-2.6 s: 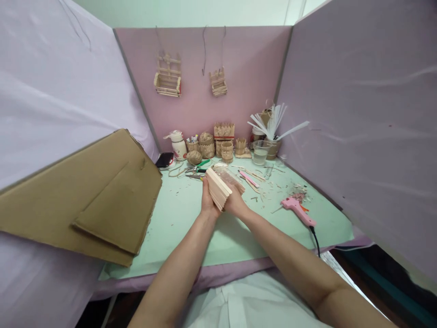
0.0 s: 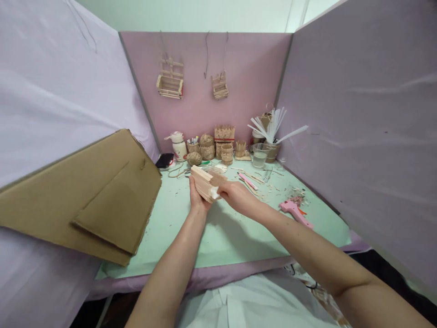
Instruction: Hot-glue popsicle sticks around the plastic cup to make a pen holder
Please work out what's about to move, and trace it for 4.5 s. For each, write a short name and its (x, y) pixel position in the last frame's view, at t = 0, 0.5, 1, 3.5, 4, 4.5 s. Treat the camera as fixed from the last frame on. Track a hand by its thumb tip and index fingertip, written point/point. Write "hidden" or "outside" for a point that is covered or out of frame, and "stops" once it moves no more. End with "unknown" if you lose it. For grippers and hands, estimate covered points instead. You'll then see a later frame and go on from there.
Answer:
plastic cup covered with popsicle sticks: (206, 182) (207, 183) (214, 187) (225, 186) (221, 185) (218, 184)
left hand: (191, 175)/(207, 172) (196, 176)/(209, 175) (200, 176)/(214, 174) (213, 175)/(219, 175) (210, 175)/(221, 176) (206, 175)/(219, 176)
right hand: (222, 193)/(218, 200) (204, 190)/(199, 184) (219, 202)/(212, 206) unknown

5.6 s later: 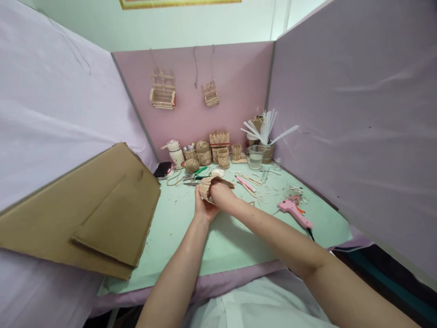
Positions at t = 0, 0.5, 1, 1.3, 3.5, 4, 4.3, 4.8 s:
right hand: (207, 203)/(209, 206) (203, 198)/(201, 192) (204, 186)/(201, 181) (207, 191)/(207, 182) (199, 193)/(199, 177) unknown

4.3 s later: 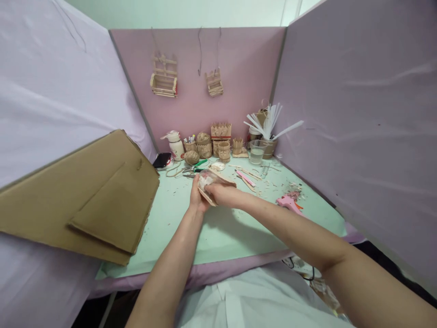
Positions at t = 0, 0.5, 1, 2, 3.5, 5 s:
crumpled white tissue: hidden (209, 191) (238, 187) (246, 192) (217, 198) (257, 149)
left hand: (199, 173)/(211, 172) (198, 173)/(210, 173) (189, 174)/(204, 174) (187, 174)/(201, 174) (186, 175)/(200, 173) (190, 176)/(202, 176)

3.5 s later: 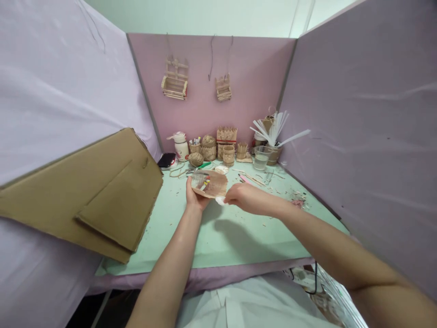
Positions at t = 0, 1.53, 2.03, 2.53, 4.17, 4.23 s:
crumpled white tissue: (221, 200) (262, 153) (262, 151) (261, 149) (259, 138) (254, 136)
right hand: (231, 199)/(229, 204) (260, 149)/(263, 150) unknown

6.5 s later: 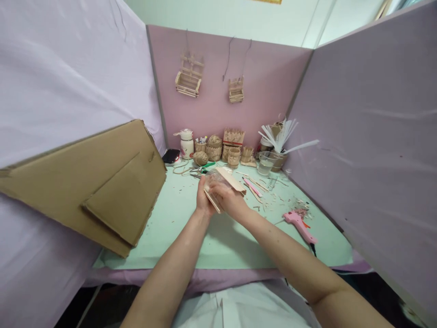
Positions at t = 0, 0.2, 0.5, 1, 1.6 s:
right hand: (209, 193)/(203, 190) (211, 192)/(204, 189) (220, 201)/(215, 208) unknown

